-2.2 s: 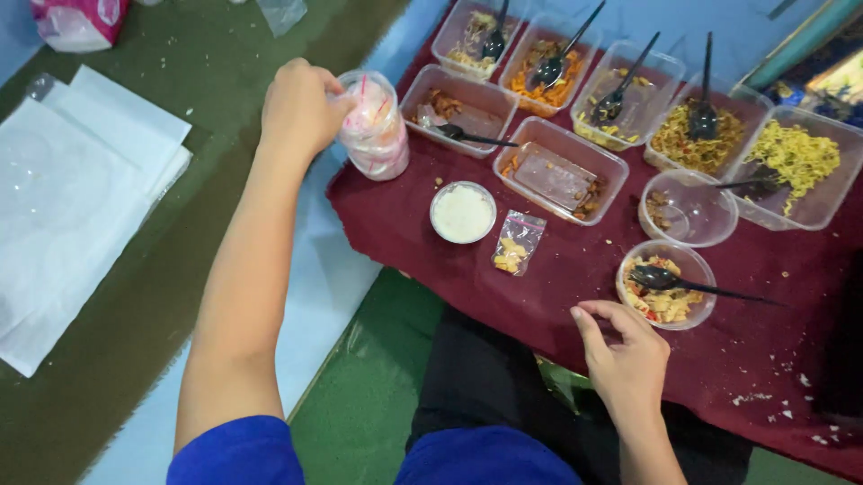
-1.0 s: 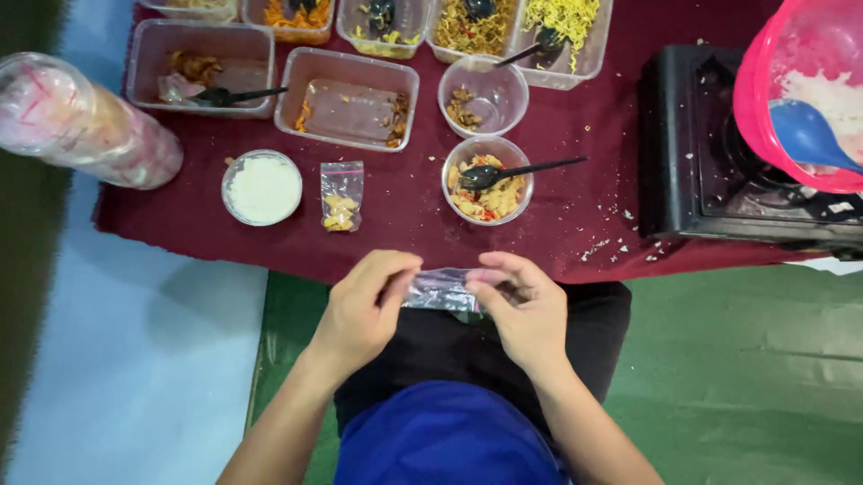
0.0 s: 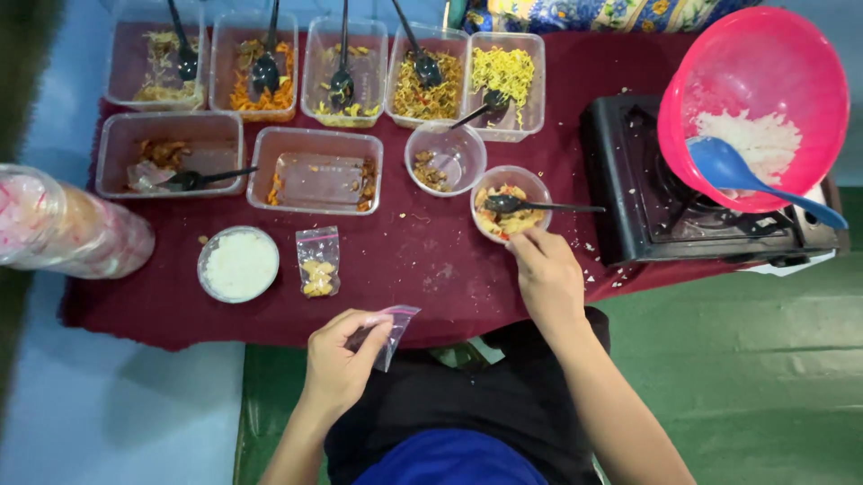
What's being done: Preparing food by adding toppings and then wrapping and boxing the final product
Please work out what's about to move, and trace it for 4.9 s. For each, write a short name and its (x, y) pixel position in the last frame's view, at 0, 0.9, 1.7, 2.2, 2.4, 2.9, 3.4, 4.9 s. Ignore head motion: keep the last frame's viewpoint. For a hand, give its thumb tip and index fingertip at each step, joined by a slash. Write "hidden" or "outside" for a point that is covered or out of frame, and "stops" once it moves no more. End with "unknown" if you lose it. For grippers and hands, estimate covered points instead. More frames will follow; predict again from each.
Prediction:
small clear zip bag: (391, 333) (363, 326) (349, 349) (415, 313) (435, 310) (423, 310) (436, 305) (423, 316)
round plastic tub of shredded topping with chili: (511, 205) (509, 186) stops
rectangular plastic container of yellow noodles: (503, 85) (514, 67) (437, 272) stops
black plastic spork: (481, 109) (498, 91) (464, 299) (464, 290) stops
left hand: (387, 324)/(391, 322) (352, 310)/(364, 303) (330, 328)/(335, 318) (385, 317)/(388, 308) (427, 330)/(424, 318) (442, 336)/(432, 330) (431, 328)/(429, 346) (409, 335)/(414, 329)
right hand: (515, 245)/(515, 244) (554, 96)/(540, 97) (476, 252)/(464, 237) (431, 331)/(448, 334) (418, 340)/(432, 337) (431, 328)/(432, 322) (443, 336)/(442, 337) (417, 360)/(422, 313)

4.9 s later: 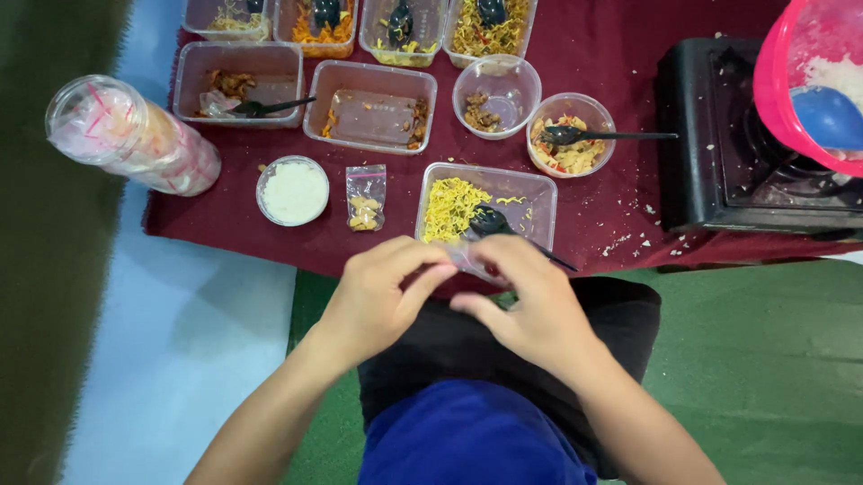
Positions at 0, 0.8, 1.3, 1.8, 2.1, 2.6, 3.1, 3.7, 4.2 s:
small clear zip bag: (465, 259) (450, 257) (428, 200) (441, 195) (442, 195) (439, 190) (466, 198) (473, 198) (474, 203)
black plastic spork: (510, 232) (503, 232) (507, 223) (495, 223) (493, 222) (500, 218) (562, 192) (531, 187) (519, 203)
left hand: (450, 269)/(455, 264) (438, 268)/(444, 262) (418, 214)/(421, 207) (434, 216)/(434, 208) (432, 214)/(432, 207) (423, 198)/(422, 190) (458, 202)/(460, 193) (466, 204)/(465, 196) (473, 207)/(471, 200)
right hand: (456, 298)/(464, 251) (501, 239)/(512, 231) (530, 230)/(535, 220) (529, 219)/(516, 212) (532, 223)/(519, 211) (551, 215)/(534, 207) (628, 189)/(607, 181) (562, 191)/(543, 189) (543, 216)/(533, 210)

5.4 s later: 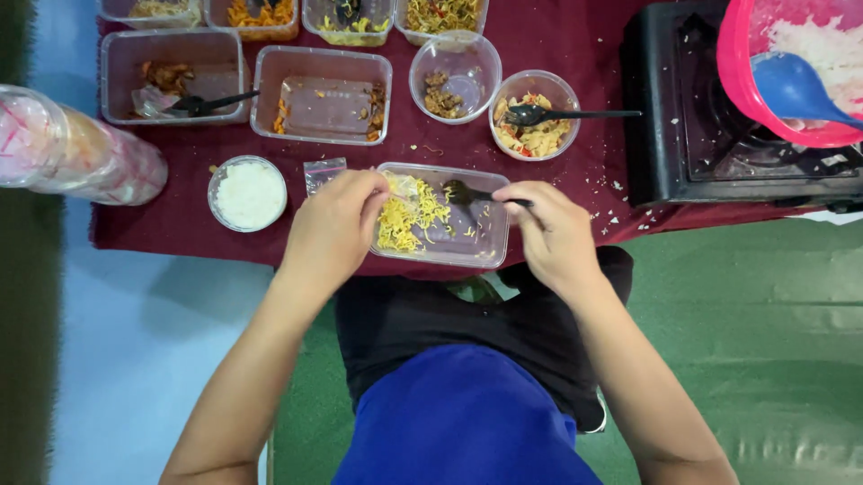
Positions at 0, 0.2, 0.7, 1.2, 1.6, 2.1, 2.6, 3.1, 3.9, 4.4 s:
small clear zip bag: (401, 190) (406, 196) (406, 187) (409, 183) (404, 179) (445, 198) (448, 194) (436, 204) (444, 208) (442, 212)
black plastic spork: (480, 195) (473, 208) (453, 225) (453, 222) (490, 217) (523, 196) (502, 199) (493, 223) (461, 233) (461, 233)
left hand: (386, 197)/(387, 194) (391, 206)/(390, 199) (394, 197)/(391, 192) (391, 195)/(391, 189) (387, 186)/(390, 180) (444, 206)/(442, 197) (439, 202)/(440, 197) (429, 212)/(422, 213) (435, 223)/(430, 220) (435, 219)/(432, 214)
right hand: (510, 203)/(497, 198) (509, 204)/(492, 202) (485, 221)/(474, 214) (487, 221)/(473, 213) (538, 216)/(525, 208) (572, 211)/(561, 200) (538, 225)/(524, 218) (525, 211)/(513, 207) (465, 212)/(460, 201) (454, 207)/(435, 199)

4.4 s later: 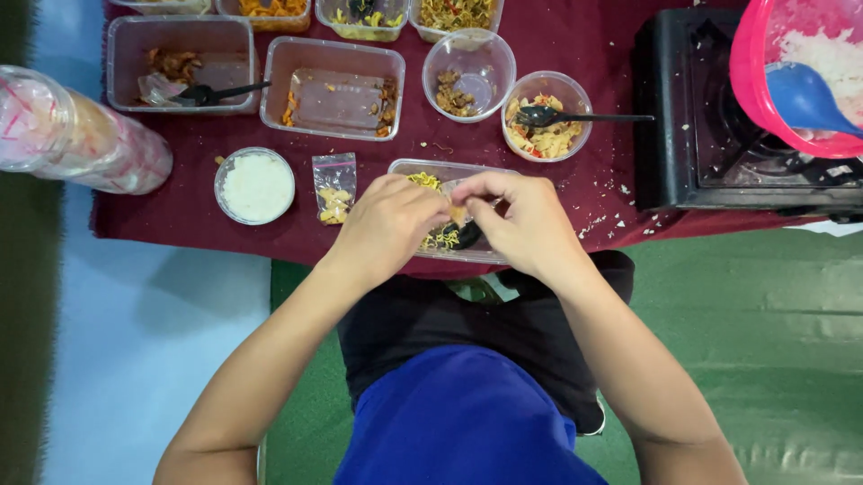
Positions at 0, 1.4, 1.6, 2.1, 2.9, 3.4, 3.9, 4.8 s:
small clear zip bag: (456, 210) (450, 201) (450, 205) (424, 182) (416, 192) (422, 190) (426, 189) (461, 200)
black plastic spork: (472, 232) (472, 232) (472, 232) (493, 219) (498, 213) (471, 237) (476, 235) (549, 205)
left hand: (448, 217)/(445, 212) (440, 208)/(441, 206) (441, 208)/(440, 206) (408, 182)/(410, 179) (405, 211)/(404, 205) (418, 208)/(415, 201) (418, 206)/(415, 199) (459, 205)/(459, 196)
right hand: (470, 205)/(451, 196) (458, 206)/(455, 188) (466, 207)/(468, 199) (529, 199)/(556, 180) (533, 218)/(530, 207) (504, 238)/(491, 229) (515, 235)/(502, 226) (604, 229)/(593, 211)

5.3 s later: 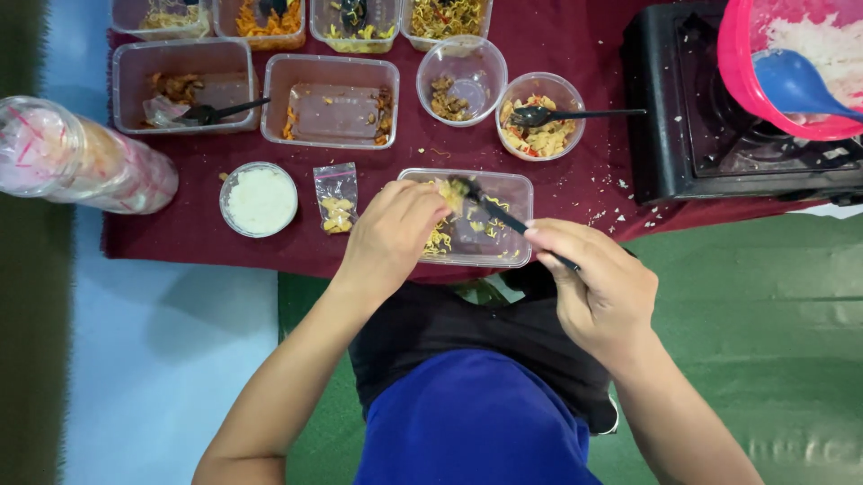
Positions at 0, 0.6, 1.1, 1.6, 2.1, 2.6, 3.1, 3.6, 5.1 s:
small clear zip bag: (449, 198) (458, 212) (457, 220) (448, 212) (445, 199) (436, 198) (436, 202) (442, 212) (416, 199)
black plastic spork: (506, 218) (497, 222) (476, 242) hidden hidden hidden hidden hidden (469, 233)
left hand: (446, 211)/(444, 204) (448, 221)/(452, 214) (454, 222)/(452, 210) (451, 223)/(441, 216) (436, 194)/(446, 192) (429, 197)/(428, 197) (424, 197)/(432, 194) (429, 207)/(445, 214) (413, 205)/(416, 199)
right hand: (538, 248)/(531, 235) (519, 194)/(502, 201) (461, 209)/(457, 203) (465, 205)/(457, 197) (450, 197)/(445, 192) (442, 206)/(438, 207) (448, 192)/(464, 170) (451, 209)/(455, 203) (506, 233)/(490, 223)

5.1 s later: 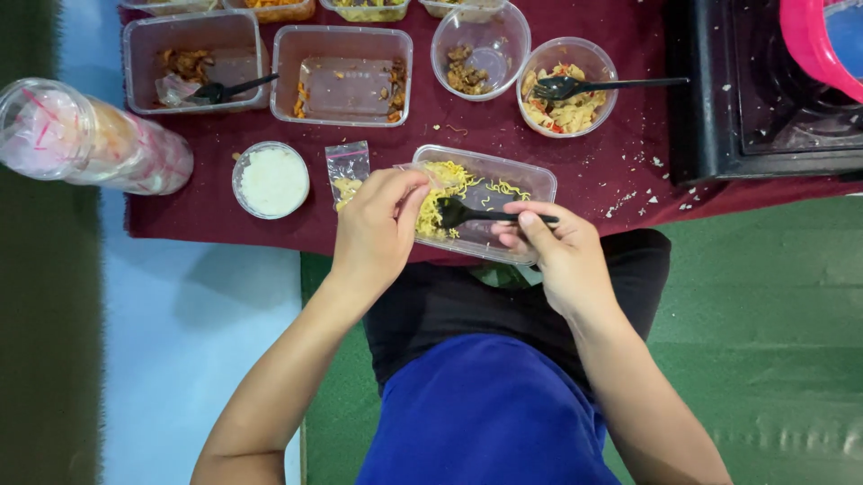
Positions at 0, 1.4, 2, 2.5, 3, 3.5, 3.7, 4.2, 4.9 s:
small clear zip bag: (429, 181) (465, 187) (456, 199) (427, 186) (412, 188) (418, 194) (414, 190) (421, 186) (438, 180)
black plastic spork: (485, 216) (524, 205) (563, 203) (531, 198) (501, 198) (486, 209) (524, 207) (486, 214) (555, 198)
left hand: (425, 186)/(428, 180) (463, 191)/(455, 192) (452, 204)/(443, 194) (442, 196)/(432, 190) (411, 201)/(414, 194) (411, 207)/(413, 203) (408, 205)/(407, 202) (411, 197)/(408, 195) (435, 195)/(434, 187)
right hand: (525, 216)/(508, 206) (574, 242)/(553, 230) (589, 212)/(580, 205) (555, 211)/(543, 202) (536, 215)/(520, 206) (514, 218)/(503, 212) (557, 202)/(541, 198) (522, 214)/(506, 206) (617, 205)/(598, 196)

